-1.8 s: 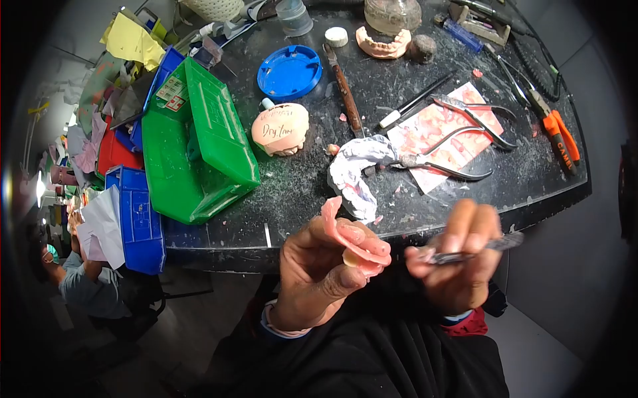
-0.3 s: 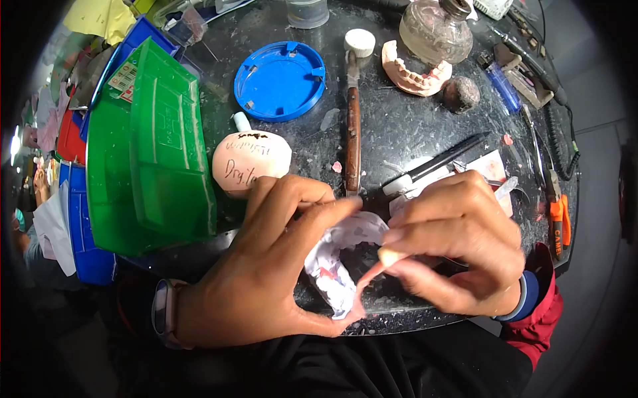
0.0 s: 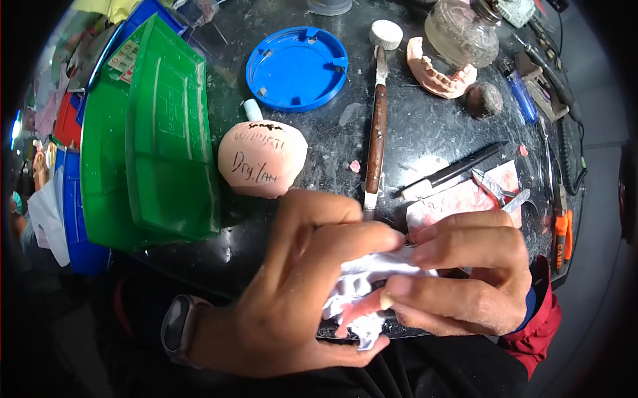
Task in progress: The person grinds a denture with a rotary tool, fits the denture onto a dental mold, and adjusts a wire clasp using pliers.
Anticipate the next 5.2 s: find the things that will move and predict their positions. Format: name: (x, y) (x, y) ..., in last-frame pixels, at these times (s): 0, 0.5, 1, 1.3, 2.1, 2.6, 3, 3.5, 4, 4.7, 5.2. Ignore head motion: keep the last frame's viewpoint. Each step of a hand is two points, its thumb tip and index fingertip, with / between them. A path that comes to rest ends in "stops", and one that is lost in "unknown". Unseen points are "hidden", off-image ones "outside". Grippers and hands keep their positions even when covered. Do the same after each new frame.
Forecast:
pink partial denture: (367, 304) (406, 274) (414, 272) (415, 282) (415, 305) (386, 300) (382, 300) (381, 320) (393, 296) (393, 305) (400, 293)
white dental mold: (361, 281) (387, 270) (381, 263) (388, 268) (396, 302) (342, 295) (340, 291) (341, 295) (341, 286) (343, 313) (354, 320)
left hand: (374, 323)/(390, 238) (378, 338)/(404, 210) (373, 303)/(369, 163) (370, 304)/(371, 167) (391, 323)/(429, 203) (367, 308)/(364, 179) (361, 315)/(359, 178) (366, 332)/(367, 180) (330, 315)/(366, 215) (343, 298)/(390, 266) (343, 281)/(377, 255)
right hand: (388, 300)/(398, 281) (407, 299)/(423, 259) (404, 306)/(411, 226) (398, 314)/(415, 232) (395, 323)/(419, 258) (397, 321)/(396, 296) (401, 320)/(386, 311) (394, 319)/(386, 320) (405, 320)/(406, 320) (394, 330)/(405, 307) (397, 347)/(418, 294)

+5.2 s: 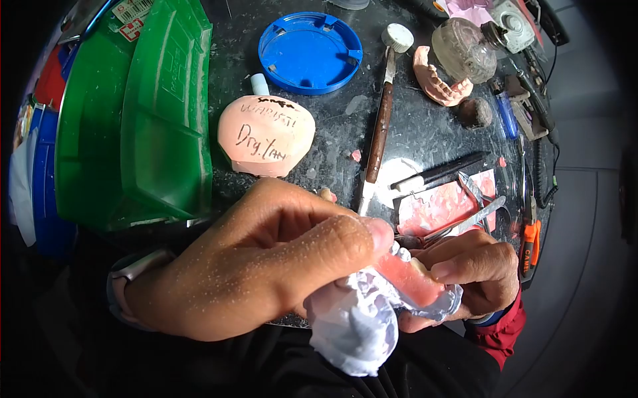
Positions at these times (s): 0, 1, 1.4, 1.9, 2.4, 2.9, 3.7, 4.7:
pink partial denture: (407, 277) (398, 297) (405, 297) (403, 307) (385, 260) (348, 179) (313, 114) (402, 219)
white dental mold: (371, 302) (371, 273) (374, 271) (378, 288) (383, 313) (350, 166) (319, 175) (378, 229)
left hand: (369, 261)/(382, 241) (368, 324)/(398, 249) (374, 323)/(400, 241) (384, 304)/(419, 263) (383, 307)/(418, 296) (370, 163)/(340, 89) (205, 29)/(331, 73) (347, 256)/(375, 161)
right hand: (396, 332)/(421, 278) (420, 310)/(426, 293) (419, 306)/(432, 291) (399, 317)/(444, 276) (400, 334)/(441, 284) (479, 223)/(474, 202) (481, 200)/(488, 196) (470, 188)/(488, 180)

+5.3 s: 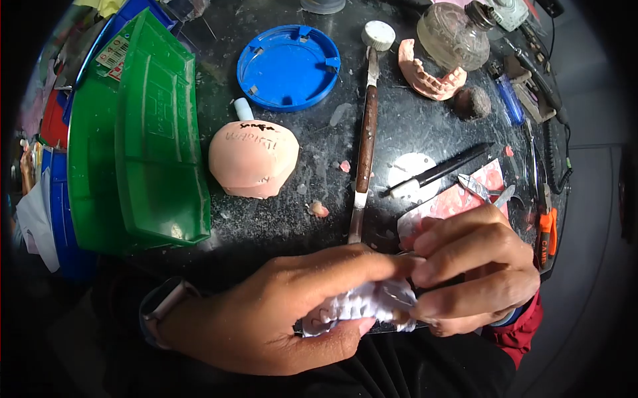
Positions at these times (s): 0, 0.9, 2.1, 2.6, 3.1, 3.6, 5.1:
pink partial denture: (386, 265) (394, 299) (399, 288) (399, 288) hidden hidden hidden
white dental mold: (363, 302) (352, 290) (365, 282) (363, 282) (362, 282) (366, 280) (379, 290)
left hand: (356, 334)/(391, 279) (351, 311)/(367, 274) (349, 295)/(371, 269) (349, 297)/(371, 272) (353, 297)/(376, 276) (357, 302)/(371, 278) (372, 322)/(385, 305)
right hand: (414, 332)/(423, 312) (393, 321)/(422, 295) (391, 298)/(431, 265) (392, 288)/(430, 267) (395, 295)/(409, 275) (385, 296)/(407, 277) (387, 319)/(403, 307)

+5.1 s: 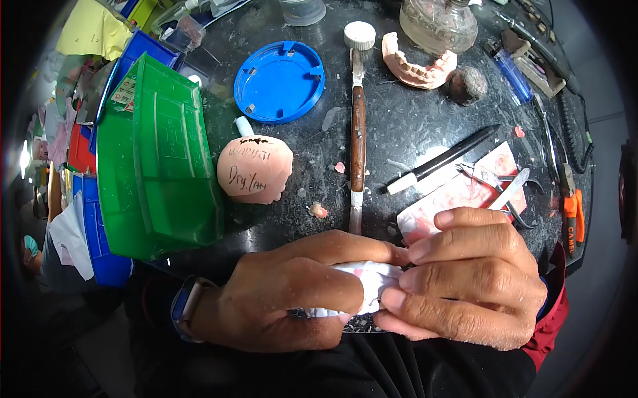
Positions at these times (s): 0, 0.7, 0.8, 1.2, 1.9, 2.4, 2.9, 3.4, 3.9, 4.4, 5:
pink partial denture: hidden hidden hidden (374, 287) (381, 286) (380, 289) (372, 289) (381, 311) (378, 285) (384, 283) (391, 291)
white dental mold: (363, 285) (362, 281) (363, 281) (350, 275) (344, 279) (345, 281) (343, 274) (332, 270) (339, 271) (344, 276) (359, 280)
left hand: (358, 317)/(358, 298) (347, 310)/(377, 298) (348, 311)/(379, 299) (343, 294)/(348, 270) (340, 294)/(353, 271) (347, 302)/(355, 277) (353, 310)/(365, 263) (327, 290)/(363, 255) (323, 295)/(358, 265) (325, 298)/(359, 268) (347, 310)/(352, 280)
right hand: (376, 315)/(385, 302) (374, 316)/(382, 307) (376, 321)/(391, 303) (375, 311)/(404, 289) (376, 290)/(399, 276) (385, 293)/(404, 280) (388, 279)/(406, 275) (382, 309)/(413, 296) (384, 284)/(405, 271) (375, 288)/(394, 255) (382, 296)/(387, 263)

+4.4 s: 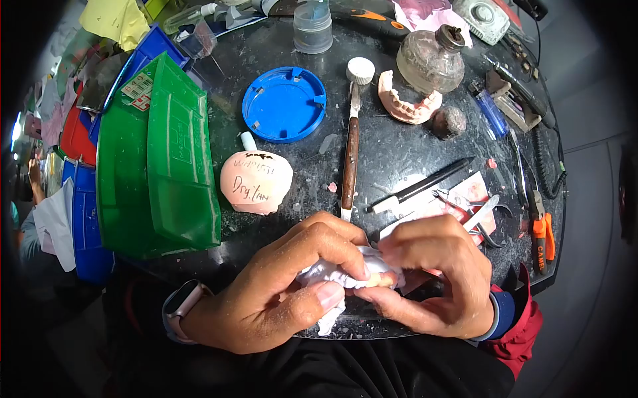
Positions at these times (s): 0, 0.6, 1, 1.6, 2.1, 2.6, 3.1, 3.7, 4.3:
pink partial denture: (377, 281) (382, 288) (384, 290) (387, 293) (387, 295) (385, 293) (391, 290) (376, 284) (362, 282)
white dental mold: (343, 275) (355, 279) (362, 277) (367, 281) (363, 284) (359, 284) (358, 281) (343, 270) (332, 266)
left hand: (327, 293)/(355, 268) (344, 305)/(350, 278) (342, 312)/(345, 277) (345, 310)/(350, 278) (355, 319)/(348, 284) (356, 320)/(347, 275) (335, 311)/(349, 244) (314, 284)/(340, 236) (324, 264)/(350, 232)
right hand: (367, 287)/(386, 256) (373, 294)/(380, 263) (380, 294)/(392, 265) (378, 302)/(393, 269) (373, 310)/(384, 277) (372, 307)/(379, 272) (375, 307)/(397, 268) (377, 304)/(382, 239) (361, 323)/(369, 260)

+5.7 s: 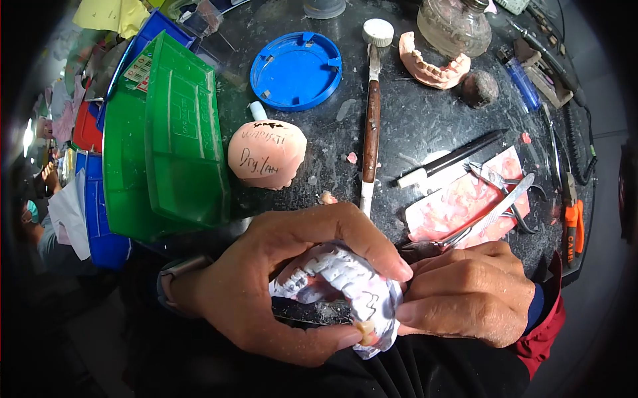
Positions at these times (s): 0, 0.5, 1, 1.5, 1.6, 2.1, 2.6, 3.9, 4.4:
pink partial denture: (365, 331) (359, 342) (368, 324) (414, 277) (418, 272) (402, 286) (401, 283) (392, 304) (390, 300)
white dental mold: (353, 283) (352, 290) (365, 286) (423, 241) (424, 239) (420, 256) (419, 263) (400, 276) (397, 276)
left hand: (345, 344)/(383, 276) (349, 357)/(395, 262) (348, 358)/(382, 171) (380, 314)/(365, 278) (370, 286)/(367, 280) (398, 301)/(405, 279) (384, 324)/(388, 283) (361, 350)/(390, 314) (356, 352)/(388, 305)
right hand: (394, 331)/(403, 309) (389, 329)/(397, 314) (409, 328)/(396, 337) (424, 314)/(423, 310) (426, 315)/(424, 309) (422, 315)/(420, 311) (423, 321)/(416, 315) (430, 329)/(435, 279) (433, 327)/(436, 279)

